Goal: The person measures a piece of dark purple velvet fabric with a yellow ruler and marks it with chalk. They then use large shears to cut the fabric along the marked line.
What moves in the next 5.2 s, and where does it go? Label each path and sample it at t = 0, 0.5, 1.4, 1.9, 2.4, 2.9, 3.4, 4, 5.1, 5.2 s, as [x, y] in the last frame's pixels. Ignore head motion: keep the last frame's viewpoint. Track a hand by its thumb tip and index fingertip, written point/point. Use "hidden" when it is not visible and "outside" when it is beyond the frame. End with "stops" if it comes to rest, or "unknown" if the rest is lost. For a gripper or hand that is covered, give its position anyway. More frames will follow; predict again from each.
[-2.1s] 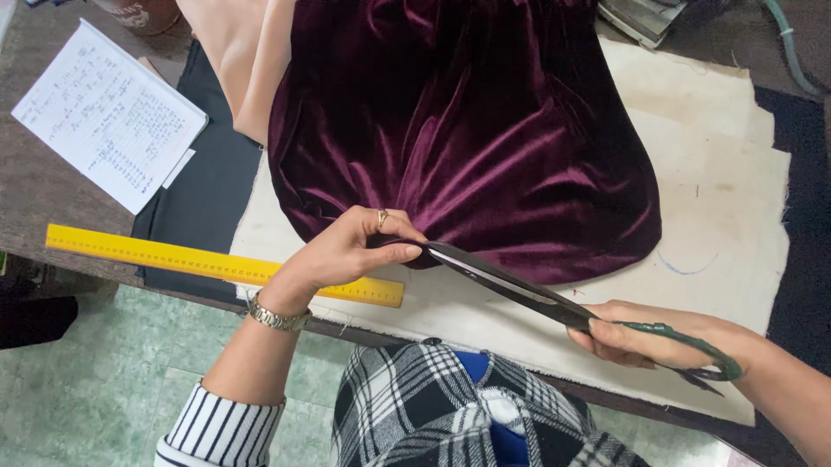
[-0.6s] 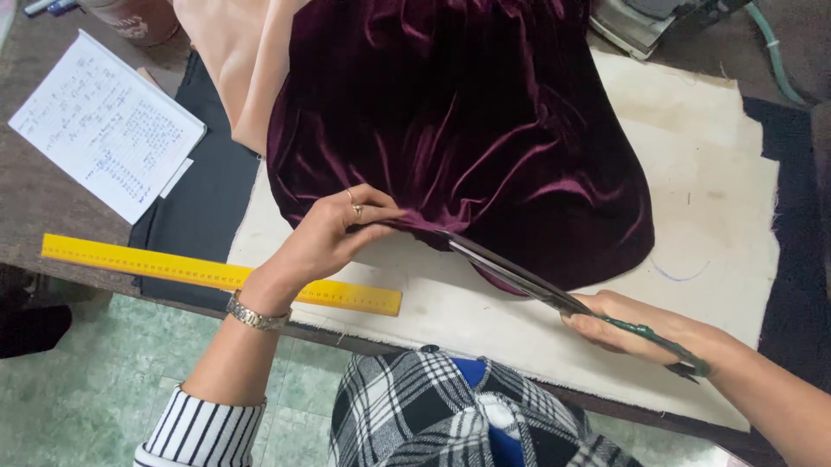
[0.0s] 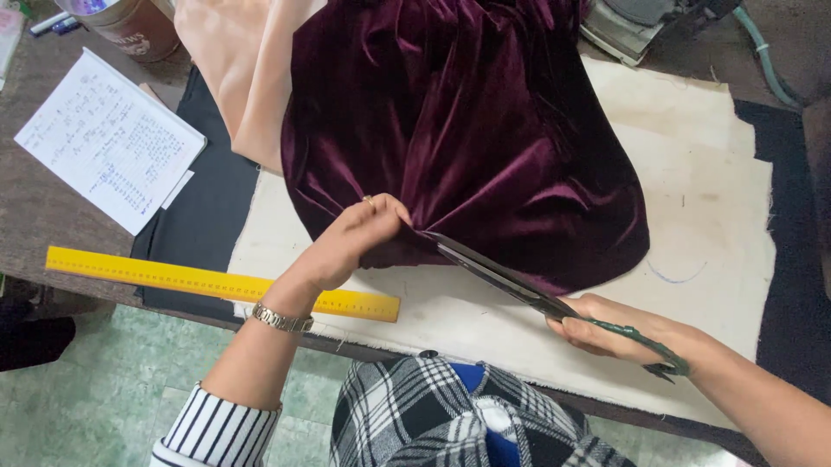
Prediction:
large shears with green-wrapped handles: [552, 306] [550, 305] [547, 304] [534, 302] [545, 292] [545, 297] [543, 294] [543, 295] [540, 292] [534, 291]
left hand: [400, 215]/[408, 227] [419, 239]/[421, 228] [424, 256]/[425, 235] [447, 278]/[450, 255] [379, 218]/[387, 207] [413, 223]/[383, 199] [407, 217]/[373, 201] [404, 227]/[377, 211] [371, 244]/[345, 229] [373, 242]/[367, 229]
right hand: [560, 324]/[582, 346] [569, 324]/[565, 342] [550, 317]/[566, 339] [549, 321]/[541, 333] [566, 312]/[555, 328] [568, 316]/[548, 332] [556, 306]/[557, 334] [568, 317]/[549, 326] [556, 317]/[555, 317] [543, 318]/[547, 315]

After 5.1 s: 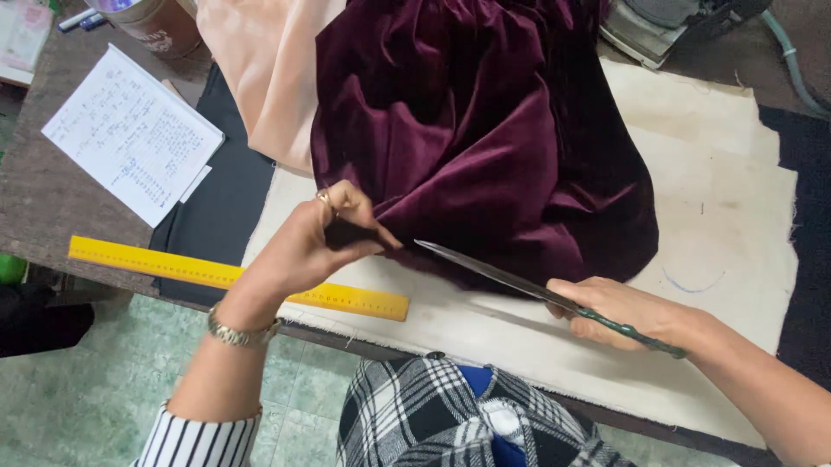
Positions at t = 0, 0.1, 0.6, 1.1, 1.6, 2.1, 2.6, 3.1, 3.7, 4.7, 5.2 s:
large shears with green-wrapped handles: [552, 297] [546, 295] [547, 297] [534, 297] [509, 288] [534, 288] [527, 279] [527, 277] [517, 276] [531, 268] [529, 272]
dark purple velvet fabric: [478, 143] [478, 144] [475, 147] [476, 147] [479, 142] [484, 138] [490, 133] [488, 135] [490, 134] stops
left hand: [383, 244]/[359, 228] [385, 241]/[380, 228] [382, 243]/[368, 230] [398, 253]/[390, 232] [416, 256]/[412, 214] [376, 213]/[380, 207] [412, 212]/[392, 181] [404, 204]/[385, 180] [427, 234]/[405, 211] [408, 197]/[386, 186] [422, 218]/[399, 201]
right hand: [567, 323]/[566, 323] [554, 323]/[558, 320] [560, 326]/[560, 320] [550, 321]/[536, 315] [533, 310]/[509, 320] [559, 315]/[533, 321] [559, 311]/[517, 311] [551, 303]/[527, 313] [554, 305]/[504, 309] [573, 313]/[516, 299] [568, 310]/[522, 308]

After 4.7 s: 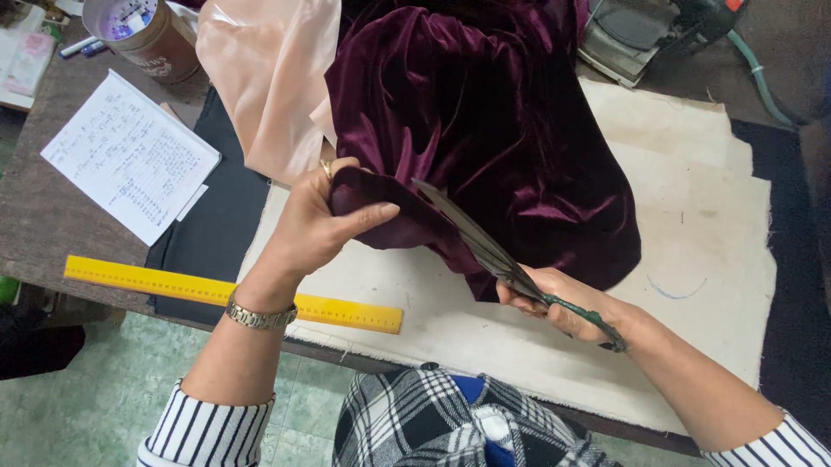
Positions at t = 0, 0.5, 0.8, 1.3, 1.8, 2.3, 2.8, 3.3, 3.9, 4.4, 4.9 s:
left hand: [397, 211]/[376, 201] [411, 230]/[388, 214] [418, 248]/[413, 207] [378, 213]/[386, 200] [402, 206]/[379, 166] [388, 177]/[347, 170] [393, 188]/[367, 182] [429, 221]/[396, 205] [393, 200]/[393, 195] [357, 154]/[361, 166] [423, 201]/[382, 180]
right hand: [557, 318]/[505, 307] [553, 315]/[511, 316] [554, 317]/[503, 313] [569, 319]/[524, 314] [562, 320]/[510, 303] [556, 309]/[494, 291] [554, 307]/[516, 309] [556, 312]/[499, 301] [547, 315]/[520, 316] [566, 325]/[519, 317] [560, 313]/[496, 303]

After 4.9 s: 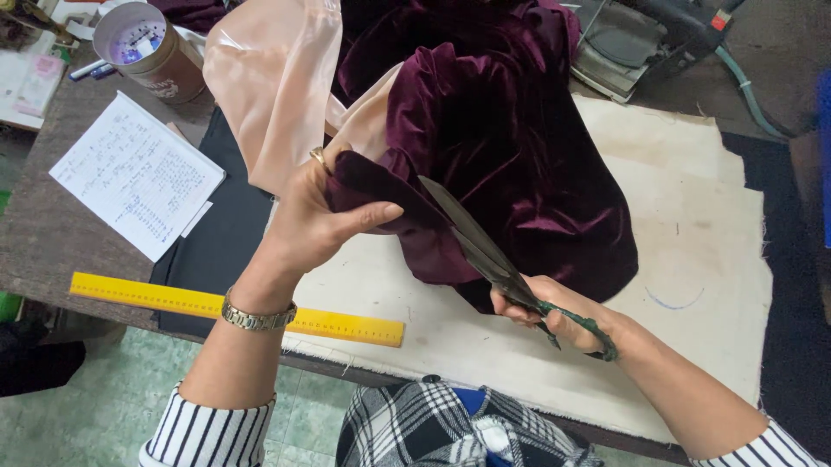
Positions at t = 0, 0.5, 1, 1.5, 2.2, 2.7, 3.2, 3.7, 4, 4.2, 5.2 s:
large shears with green-wrapped handles: [514, 283] [513, 285] [515, 287] [514, 287] [516, 287] [520, 290] [522, 293] [541, 291] [554, 295] [549, 298] [521, 285]
left hand: [424, 213]/[385, 193] [417, 217]/[376, 200] [397, 200]/[364, 184] [405, 217]/[404, 195] [407, 229]/[406, 210] [405, 238]/[408, 220] [417, 247]/[420, 225] [381, 202]/[392, 185] [368, 169]/[392, 180] [369, 174]/[390, 178] [431, 218]/[400, 185]
right hand: [559, 321]/[497, 313] [540, 311]/[517, 326] [546, 318]/[512, 325] [545, 320]/[510, 323] [547, 321]/[516, 322] [538, 314]/[529, 327] [541, 319]/[527, 331] [564, 319]/[546, 330] [578, 322]/[556, 335] [580, 331]/[553, 340] [560, 319]/[511, 322]

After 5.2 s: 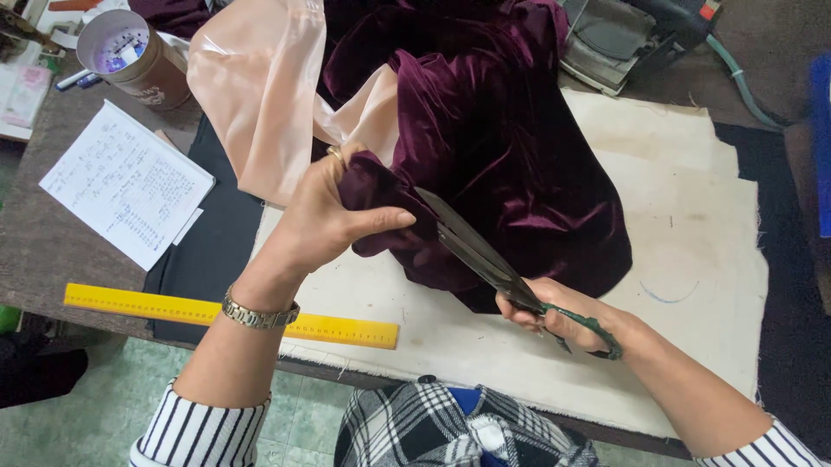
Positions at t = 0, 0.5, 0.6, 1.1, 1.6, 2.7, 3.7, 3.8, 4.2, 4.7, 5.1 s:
large shears with green-wrapped handles: [514, 285] [516, 283] [516, 283] [514, 284] [513, 284] [547, 282] [605, 298] [598, 297] [571, 290] [580, 296] [579, 303]
dark purple velvet fabric: [483, 163] [480, 163] [481, 162] [480, 161] [485, 162] [482, 161] [467, 197] [473, 190] [472, 177] stops
left hand: [419, 222]/[386, 190] [404, 205]/[370, 179] [399, 205]/[366, 178] [406, 206]/[366, 185] [417, 219]/[377, 198] [410, 194]/[411, 188] [304, 207]/[359, 179] [356, 136]/[391, 107] [426, 229]/[434, 155] [428, 196]/[432, 184] [408, 159]/[411, 183]
right hand: [553, 320]/[506, 323] [552, 319]/[517, 323] [547, 314]/[520, 322] [530, 311]/[521, 325] [544, 314]/[503, 321] [582, 324]/[541, 320] [674, 356]/[602, 352] [660, 346]/[594, 344] [604, 319]/[559, 323] [611, 328]/[566, 331] [617, 340]/[567, 337]

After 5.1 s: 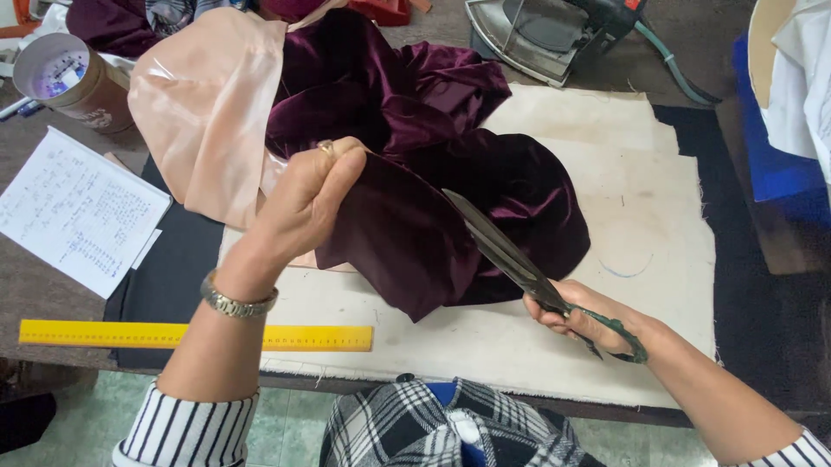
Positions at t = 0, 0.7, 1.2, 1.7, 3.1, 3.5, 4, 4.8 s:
large shears with green-wrapped handles: [539, 287] [518, 271] [519, 274] [539, 276] [508, 263] [534, 268] [536, 270] [527, 266]
left hand: [357, 161]/[364, 184] [429, 218]/[389, 198] [433, 233]/[400, 208] [342, 183]/[338, 201] [424, 237]/[398, 199] [352, 183]/[348, 210] [293, 83]/[340, 137] [368, 172]/[319, 143]
right hand: [574, 317]/[533, 321] [565, 318]/[499, 301] [554, 312]/[522, 312] [577, 319]/[538, 315] [556, 311]/[494, 297] [587, 314]/[519, 305] [589, 319]/[519, 303] [565, 299]/[535, 302]

